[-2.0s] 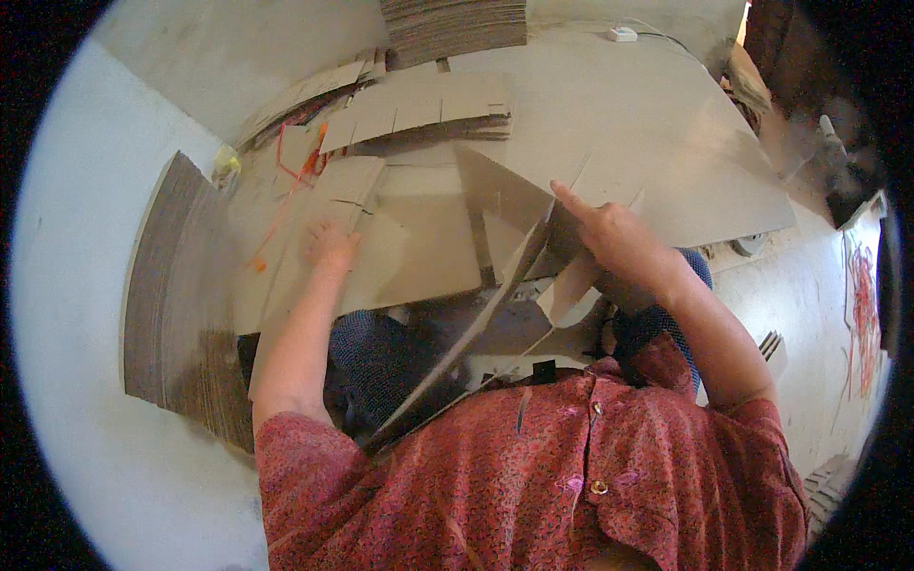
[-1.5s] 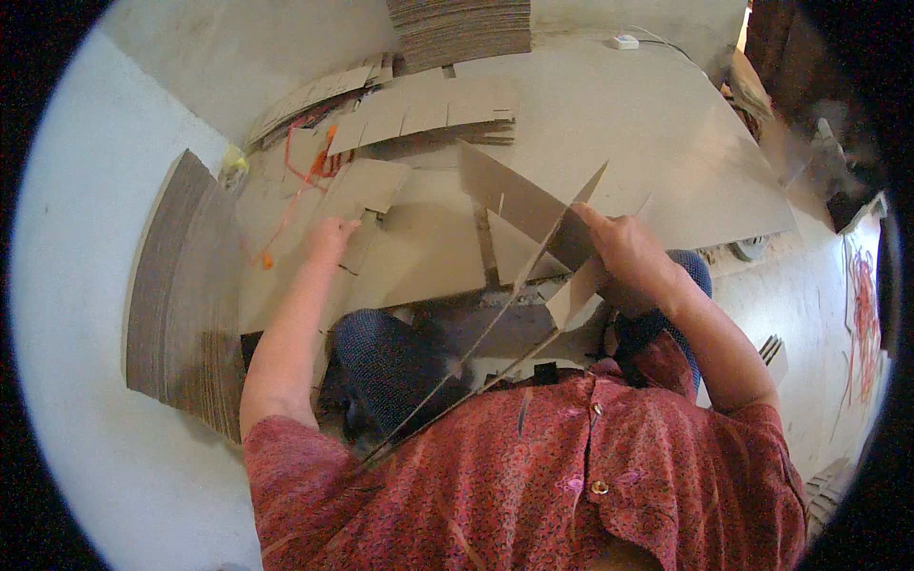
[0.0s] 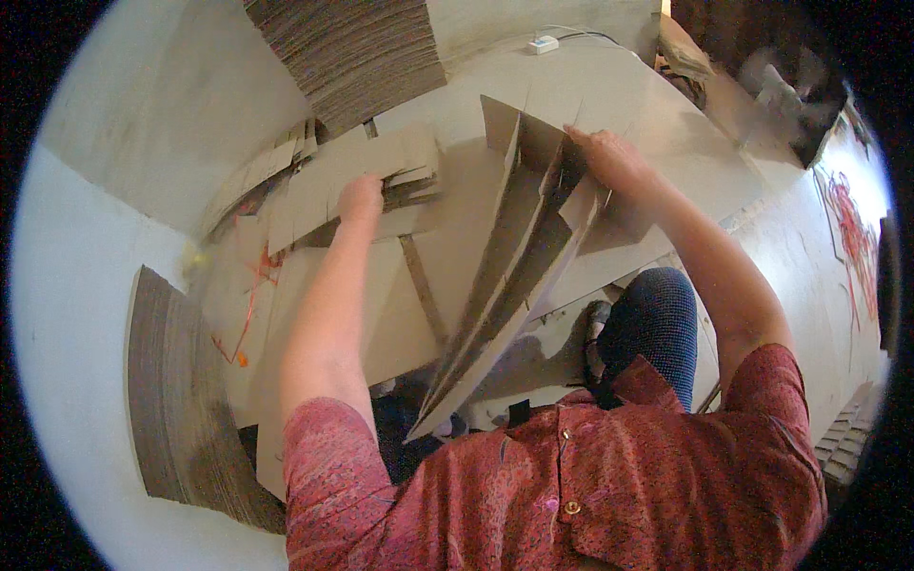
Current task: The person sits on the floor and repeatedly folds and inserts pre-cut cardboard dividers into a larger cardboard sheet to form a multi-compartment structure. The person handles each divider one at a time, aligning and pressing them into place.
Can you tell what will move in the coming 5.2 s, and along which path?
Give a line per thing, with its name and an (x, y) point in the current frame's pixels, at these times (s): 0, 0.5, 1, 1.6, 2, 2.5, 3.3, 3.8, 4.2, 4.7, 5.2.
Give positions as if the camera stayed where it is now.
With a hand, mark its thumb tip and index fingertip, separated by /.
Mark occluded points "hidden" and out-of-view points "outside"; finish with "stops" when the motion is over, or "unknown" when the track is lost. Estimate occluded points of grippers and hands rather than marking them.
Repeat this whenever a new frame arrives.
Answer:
cardboard divider grid: (528, 228) (539, 291) (539, 291) (539, 291) (539, 291) (539, 291) (588, 250) (558, 252) (541, 247) (531, 229) (519, 316)
long slotted cardboard strip: (478, 264) (487, 241) (459, 265) (432, 288) (425, 287) (477, 260) (477, 260) (441, 271) (433, 276) (435, 273) (437, 301)
short slotted cardboard strip: (350, 178) (356, 181) (552, 190) (574, 152) (574, 183) (567, 205) (557, 203) (558, 207) (555, 219) (544, 194) hidden
short slotted cardboard strip: hidden hidden (328, 204) (328, 204) (328, 204) (328, 204) (328, 204) (328, 204) (328, 204) (319, 205) (554, 241)
left hand: (378, 188)/(374, 183) (339, 187)/(333, 186) (528, 279)/(543, 253) (430, 278)/(428, 267) (415, 273)/(413, 267) (466, 260)/(463, 234) (564, 267)/(552, 252) (514, 216)/(489, 210) (460, 207)/(448, 209) (368, 208)/(353, 198) (541, 278)/(557, 249)
right hand: (587, 152)/(568, 127) (582, 232)/(580, 200) (616, 247)/(618, 225) (670, 219)/(663, 207) (679, 237)/(671, 227) (656, 253)/(652, 249) (634, 253)/(631, 246) (641, 262)/(640, 257) (642, 266)/(642, 263) (634, 238)/(634, 231) (613, 202)/(592, 202)

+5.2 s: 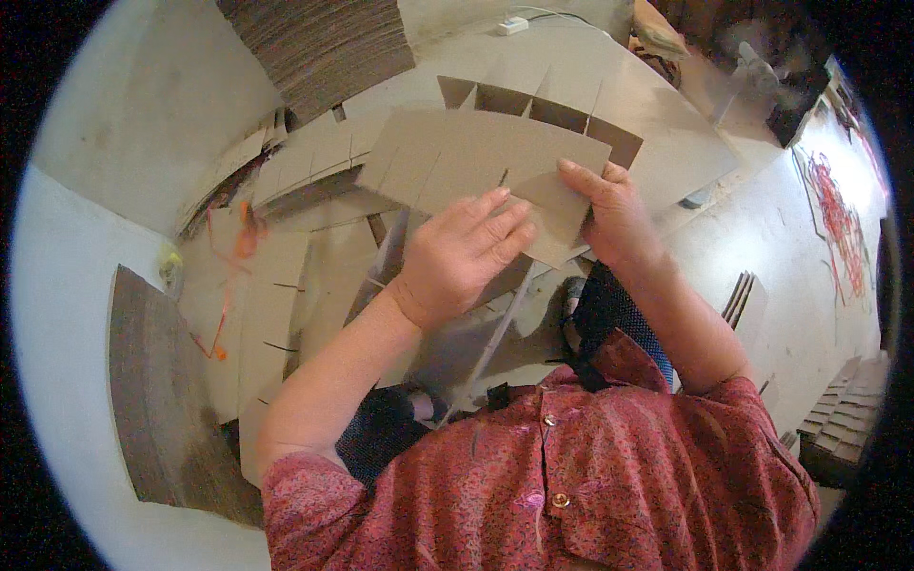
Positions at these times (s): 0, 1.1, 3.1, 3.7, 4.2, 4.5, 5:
cardboard divider grid: (478, 278) (478, 278) (510, 147) (494, 140) (494, 140) (494, 140) (504, 167)
long slotted cardboard strip: (383, 264) (383, 264) (426, 172) (374, 223) (374, 223) (374, 223) (417, 170)
short slotted cardboard strip: hidden (509, 175) (535, 115) (525, 111) (525, 111) (525, 111) (532, 116)
short slotted cardboard strip: (478, 168) (484, 234) (515, 168) (501, 165) (485, 162) (485, 162) (504, 172)
short slotted cardboard strip: (317, 157) (317, 157) (324, 159) (453, 140) (453, 179) (467, 221) (470, 238)
left hand: (498, 239)/(512, 210) (397, 205)/(381, 194) (362, 163)/(356, 148) (481, 230)/(496, 200) (347, 148)/(335, 135) (374, 183)/(367, 181) (335, 211)/(375, 206)
right hand: (567, 161)/(547, 165) (580, 264)/(585, 200) (605, 203)/(572, 166) (547, 150)/(531, 148) (582, 229)/(576, 222) (561, 263)/(556, 259) (582, 182)/(606, 143)

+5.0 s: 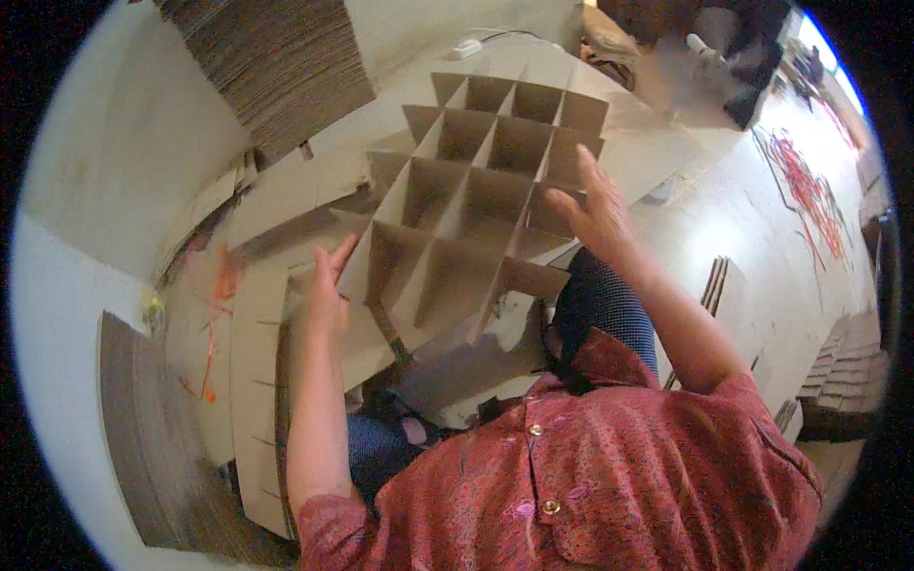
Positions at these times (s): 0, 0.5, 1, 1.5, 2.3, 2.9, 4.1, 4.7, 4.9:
cardboard divider grid: (478, 193) (585, 219) (796, 225) (718, 312) (726, 282) stops
short slotted cardboard strip: (297, 193) (297, 193) (297, 193) (316, 183) (446, 246) (396, 277) (364, 286) (387, 276) (389, 278)
long slotted cardboard strip: (257, 378) (257, 378) (257, 378) (257, 378) (257, 378) (279, 410) (369, 392) (405, 375) (408, 393)
left hand: (315, 246)/(353, 237) (494, 270)/(493, 247) (394, 275)/(393, 266) (346, 204)/(335, 181) (369, 329)/(340, 305) (283, 329)/(274, 336) (225, 386)/(217, 382) (294, 308)/(279, 305) (288, 339)/(285, 337)
right hand: (551, 197)/(571, 156) (572, 243)/(558, 223) (774, 313)/(785, 289) (688, 338)/(695, 323) (540, 267)/(529, 265) (510, 289)/(504, 287) (455, 264)/(441, 248) (496, 274)/(468, 254) (498, 275)/(466, 253)

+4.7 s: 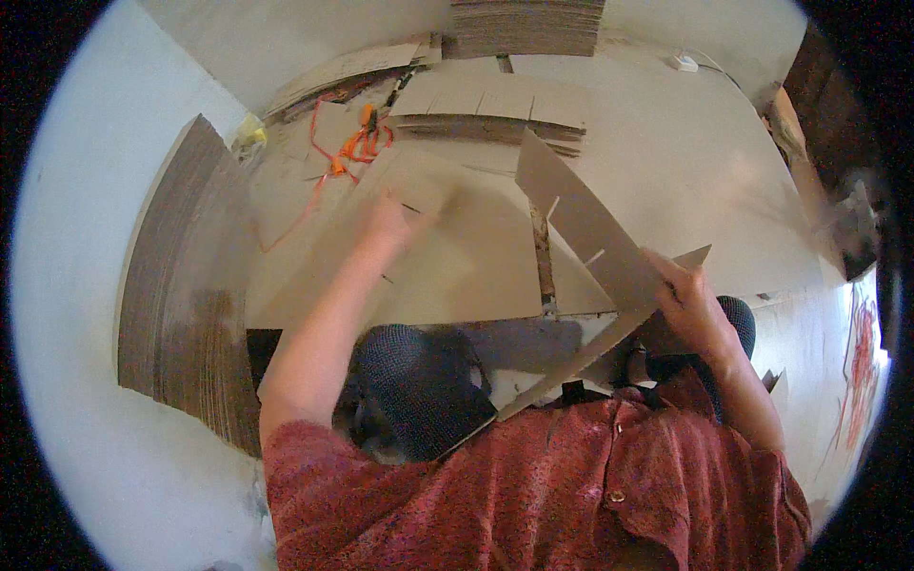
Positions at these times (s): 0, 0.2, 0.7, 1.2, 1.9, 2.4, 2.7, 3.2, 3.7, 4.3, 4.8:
short slotted cardboard strip: (593, 236) (601, 238) (602, 226) (637, 260) (635, 253) (642, 235) (656, 240) (657, 248) (689, 165) (731, 174) (731, 174)
long slotted cardboard strip: (593, 350) (590, 364) (583, 381) (613, 371) (613, 378) (635, 367) (642, 366) (638, 350) (648, 286) (683, 294) (683, 294)
long slotted cardboard strip: (378, 264) (367, 274) (371, 250) (520, 316) (535, 321) (554, 308) (565, 314) (561, 311) (590, 252) (615, 243) (615, 243)
long slotted cardboard strip: hidden hidden hidden (401, 253) (365, 257) (476, 297) (490, 300) (506, 275) (602, 217) (656, 200) (638, 208)
short slotted cardboard strip: (488, 97) (488, 97) (488, 97) (488, 97) (488, 97) (488, 97) (488, 97) (488, 97) (488, 97) (499, 91) (691, 209)
left hand: (417, 209)/(398, 199) (393, 237)/(388, 234) (403, 192)/(385, 200) (621, 265)/(606, 250) (384, 213)/(366, 216) (516, 213)/(510, 213) (543, 207)/(528, 209) (582, 197)/(567, 201) (523, 134)/(524, 104) (497, 102)/(504, 94) (660, 338)/(689, 321)
right hand: (663, 286)/(647, 253) (664, 288)/(649, 252) (668, 289)/(655, 243) (671, 293)/(651, 255) (684, 290)/(669, 254) (690, 296)/(683, 255) (697, 295)/(694, 256) (702, 284)/(684, 247) (721, 198)/(707, 183) (745, 273)/(755, 251) (732, 304)/(725, 287)

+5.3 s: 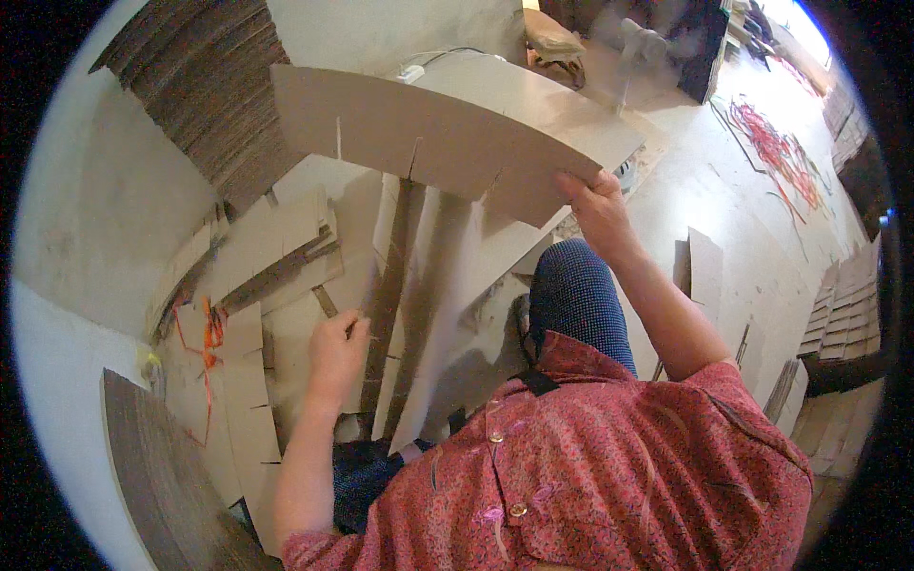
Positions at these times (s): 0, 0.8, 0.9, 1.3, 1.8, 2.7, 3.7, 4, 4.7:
long slotted cardboard strip: (443, 314) (443, 314) (443, 314) (443, 314) (443, 314) (443, 314) (443, 314) (478, 288) (480, 283)
long slotted cardboard strip: (371, 293) (335, 310) (336, 310) (334, 308) (333, 309) (337, 306) (337, 291) (341, 280) (353, 288)
short slotted cardboard strip: (428, 138) (417, 171) (421, 169) (418, 171) (425, 174) (426, 174) (437, 198) (449, 214) (447, 213)
left hand: (364, 321)/(357, 313) (309, 336)/(305, 341) (309, 337)/(304, 342) (307, 335)/(304, 337) (307, 336)/(302, 342) (311, 335)/(307, 330) (425, 244)/(411, 240) (419, 246)/(407, 251) (311, 256)/(297, 236)
right hand: (559, 177)/(547, 166) (539, 178)/(532, 171) (538, 176)/(529, 171) (528, 176)/(523, 168) (536, 177)/(528, 171) (530, 170)/(528, 170) (530, 220)/(526, 214) (533, 230)/(530, 226) (535, 220)/(535, 216)

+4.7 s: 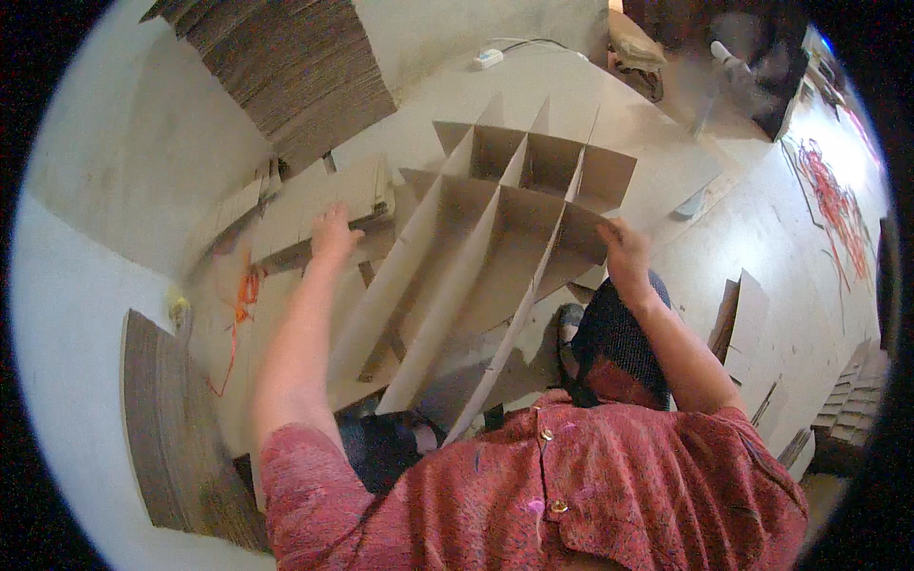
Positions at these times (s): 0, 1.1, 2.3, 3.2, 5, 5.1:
short slotted cardboard strip: (536, 160) (551, 172) (511, 162) hidden (410, 312) (404, 312)
long slotted cardboard strip: (531, 293) (485, 384) (509, 317) hidden (432, 494) (428, 494)
long slotted cardboard strip: (460, 278) hidden (440, 286) hidden (315, 496) (311, 494)
long slotted cardboard strip: (393, 271) (372, 311) (368, 288) hidden (229, 509) (227, 506)
short slotted cardboard strip: (507, 207) hidden (493, 215) hidden (378, 405) (373, 405)
short slotted cardboard strip: (317, 207) (476, 240) (461, 281) hidden (346, 483) (342, 482)
left hand: (353, 227)/(342, 204) (491, 347)/(507, 329) (327, 273)/(329, 265) (313, 353)/(320, 347) (353, 357)/(348, 350) (352, 357)/(346, 350)
right hand: (598, 232)/(598, 227) (589, 264)/(575, 256) (577, 298)/(543, 268) unknown

